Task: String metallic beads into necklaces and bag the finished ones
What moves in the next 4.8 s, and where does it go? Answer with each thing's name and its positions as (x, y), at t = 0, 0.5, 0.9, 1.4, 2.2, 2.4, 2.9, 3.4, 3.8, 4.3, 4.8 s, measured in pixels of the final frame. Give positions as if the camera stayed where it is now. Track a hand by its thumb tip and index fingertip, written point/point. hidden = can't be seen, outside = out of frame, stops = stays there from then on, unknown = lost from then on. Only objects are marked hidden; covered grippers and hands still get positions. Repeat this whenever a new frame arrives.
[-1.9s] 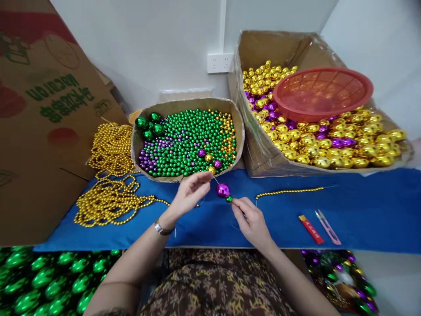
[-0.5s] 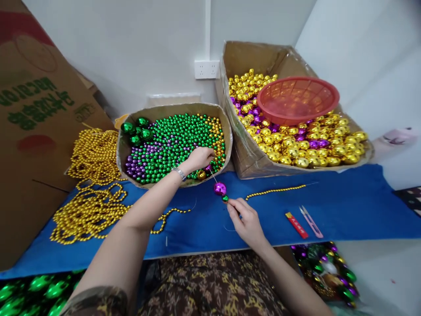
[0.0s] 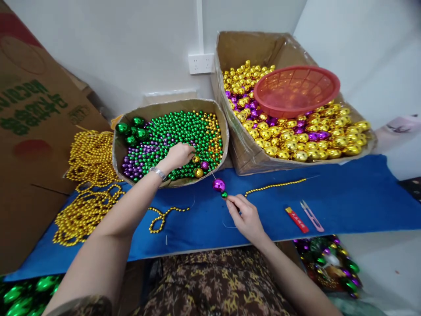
long beading needle: (214, 178) (212, 183) (216, 183) (213, 184) (208, 191) (209, 192) (209, 196) (207, 184) (209, 184) (206, 183) (203, 183)
small green bead: (224, 195) (221, 196) (224, 195) (222, 198) (216, 201) (216, 201) (214, 203) (218, 201) (220, 200) (217, 200) (215, 200)
medium purple bead: (218, 185) (188, 159) hidden hidden hidden hidden (186, 176) stops
medium gold bead: (199, 173) (199, 173) (199, 170) (194, 167) (193, 174) (197, 180) (199, 188) (213, 192) (214, 191) (211, 192) (208, 192)
left hand: (194, 154)/(195, 156) (192, 159)/(193, 153) (203, 172)/(202, 167) (188, 157)/(199, 160) (196, 175)/(197, 165) (201, 183)/(201, 170) (205, 195)/(204, 179) (174, 170)/(175, 166) (179, 175)/(183, 174) (177, 166)/(181, 165) (184, 162)/(188, 160)
right hand: (228, 202)/(223, 199) (226, 203)/(220, 201) (228, 203)/(222, 200) (227, 205)/(221, 201) (222, 208)/(216, 204) (222, 207)/(216, 204) (220, 210)/(215, 205) (223, 207)/(219, 203) (225, 207)/(220, 203) (222, 206)/(217, 203) (220, 207)/(215, 204)

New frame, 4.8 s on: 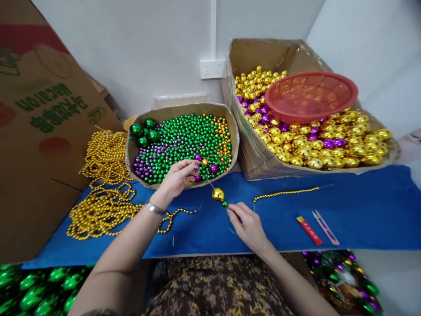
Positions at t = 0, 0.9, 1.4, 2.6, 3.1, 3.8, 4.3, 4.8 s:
long beading needle: (212, 186) (210, 190) (211, 190) (218, 201) (234, 190) (363, 189) (413, 244) (358, 215)
small green bead: (224, 204) (224, 205) (224, 205) hidden hidden (238, 195) stops
medium gold bead: (218, 195) (216, 197) (216, 198) (220, 210) (224, 206) (224, 203) (228, 195) (228, 192)
small purple bead: (197, 167) (201, 177) (201, 180) hidden hidden hidden hidden hidden
left hand: (195, 164)/(199, 162) (200, 174)/(204, 173) (201, 179)/(202, 176) (215, 209)/(218, 200) (230, 222)/(233, 225) (216, 213)/(220, 214) (218, 200)/(224, 199) (215, 202)/(226, 198)
right hand: (229, 211)/(224, 207) (229, 212)/(224, 209) (230, 212)/(225, 207) (227, 209)/(220, 204) (230, 214)/(219, 210) (315, 222)/(299, 210) (385, 242)/(363, 222) unknown

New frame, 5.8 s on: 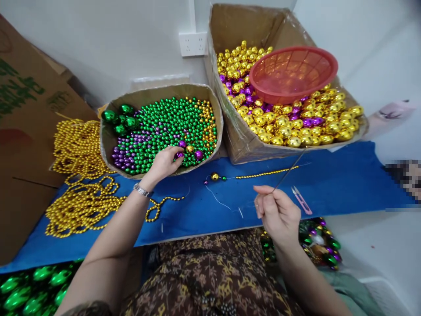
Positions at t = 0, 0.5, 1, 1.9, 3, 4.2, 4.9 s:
long beading needle: (287, 172) (257, 177) (234, 179) (208, 178) (210, 186) (204, 174) (219, 170)
large green bead: hidden hidden hidden (174, 170) (192, 179) (216, 185) (229, 180)
left hand: (183, 157)/(184, 150) (182, 154)/(183, 147) (137, 119)/(128, 112) (169, 171)/(177, 153) (197, 188)/(192, 164) (203, 138)/(206, 136) (200, 102)/(197, 96)
right hand: (264, 197)/(253, 188) (249, 197)/(240, 189) (234, 194)/(227, 188) (227, 193)/(220, 185) (222, 194)/(216, 192) (225, 194)/(223, 201) (239, 189)/(233, 192)

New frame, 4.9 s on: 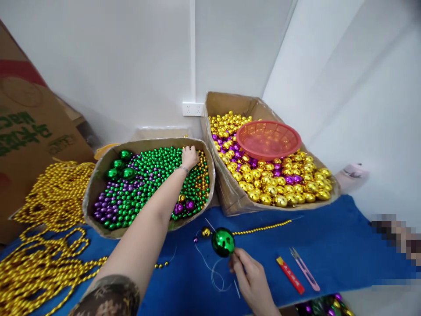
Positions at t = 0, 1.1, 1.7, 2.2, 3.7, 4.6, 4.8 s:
long beading needle: (212, 227) (209, 223) (205, 224) (204, 232) (200, 238) (209, 264) (207, 259)
large green bead: (223, 242) (220, 237) (216, 238) (215, 246) (210, 251) (205, 255) (204, 251)
small gold bead: hidden hidden hidden hidden (186, 224) (197, 244) (196, 240)
left hand: (197, 152)/(194, 148) (201, 152)/(202, 150) (208, 166)/(207, 164) (205, 183)/(206, 185) (184, 223)/(187, 216) (198, 246)/(195, 231) (199, 242)/(196, 227)
right hand: (234, 256)/(227, 259) (230, 246)/(224, 251) (227, 247)/(222, 252) (226, 257)/(221, 263) (225, 273)/(218, 271) (213, 272)/(208, 272) (212, 265)/(208, 268)

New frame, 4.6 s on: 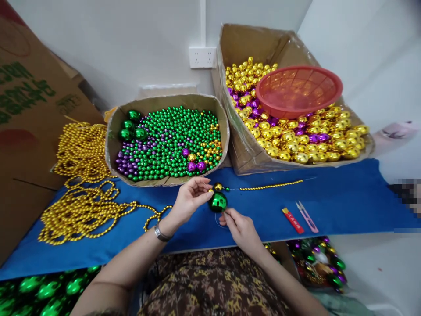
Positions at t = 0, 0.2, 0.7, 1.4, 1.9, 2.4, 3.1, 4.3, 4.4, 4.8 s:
long beading needle: (221, 208) (220, 205) (216, 197) (211, 186) (204, 198) (207, 202) (209, 188) (208, 202) stops
medium purple bead: (191, 167) (191, 167) (191, 167) (195, 165) (195, 166) (195, 166) (190, 162) (194, 189) (192, 189) (192, 192)
large green bead: (218, 202) (217, 196) (223, 198) (223, 201) (216, 206) (215, 216) (214, 240) stops
small gold bead: (211, 191) (211, 189) (217, 190) (214, 190) (206, 199) hidden hidden (215, 220) stops
left hand: (213, 193)/(209, 182) (213, 190)/(210, 179) (212, 189)/(214, 183) (199, 168)/(198, 163) (204, 194)/(204, 194) (199, 191)/(203, 191) (194, 164)/(191, 160) (194, 191)/(193, 181) (194, 191)/(192, 182) (194, 196)/(190, 184)
right hand: (225, 214)/(220, 214) (224, 209)/(221, 211) (227, 209)/(224, 214) (228, 211)/(225, 216) (225, 212)/(220, 211) (216, 210)/(208, 206) (223, 209)/(215, 205) (218, 212)/(212, 210) stops

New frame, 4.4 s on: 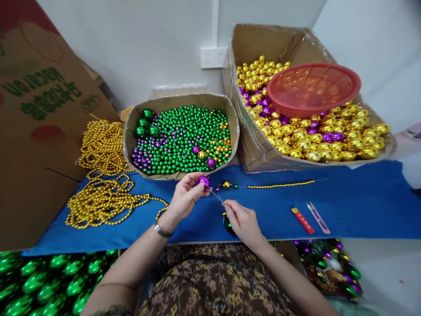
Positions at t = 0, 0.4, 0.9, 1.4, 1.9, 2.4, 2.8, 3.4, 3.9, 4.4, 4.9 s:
long beading needle: (217, 196) (217, 197) (218, 197) (215, 183) (213, 185) (208, 185) (207, 186) (215, 182) (217, 182) (216, 182) (212, 184)
medium purple bead: (203, 183) (203, 185) (206, 187) (223, 193) (221, 194) (218, 196) (218, 196) (225, 193) stops
small purple bead: hidden hidden hidden hidden hidden (192, 170) (196, 174) (187, 159) hidden hidden hidden
left hand: (205, 184)/(203, 176) (205, 189)/(201, 177) (209, 193)/(206, 179) (174, 151)/(175, 149) (164, 144)/(166, 143) (192, 168)/(194, 166) (195, 172)/(197, 170) (190, 162)/(189, 157) (191, 164)/(191, 165) (201, 162)/(203, 159) (200, 168)/(202, 167)
right hand: (227, 206)/(221, 204) (227, 207)/(221, 204) (225, 206)/(219, 203) (232, 204)/(226, 204) (230, 204)/(223, 203) (228, 207)/(222, 206) (229, 206)/(222, 204) (234, 204)/(228, 201) (235, 203)/(229, 201) (235, 203)/(229, 200) (233, 206)/(227, 203)

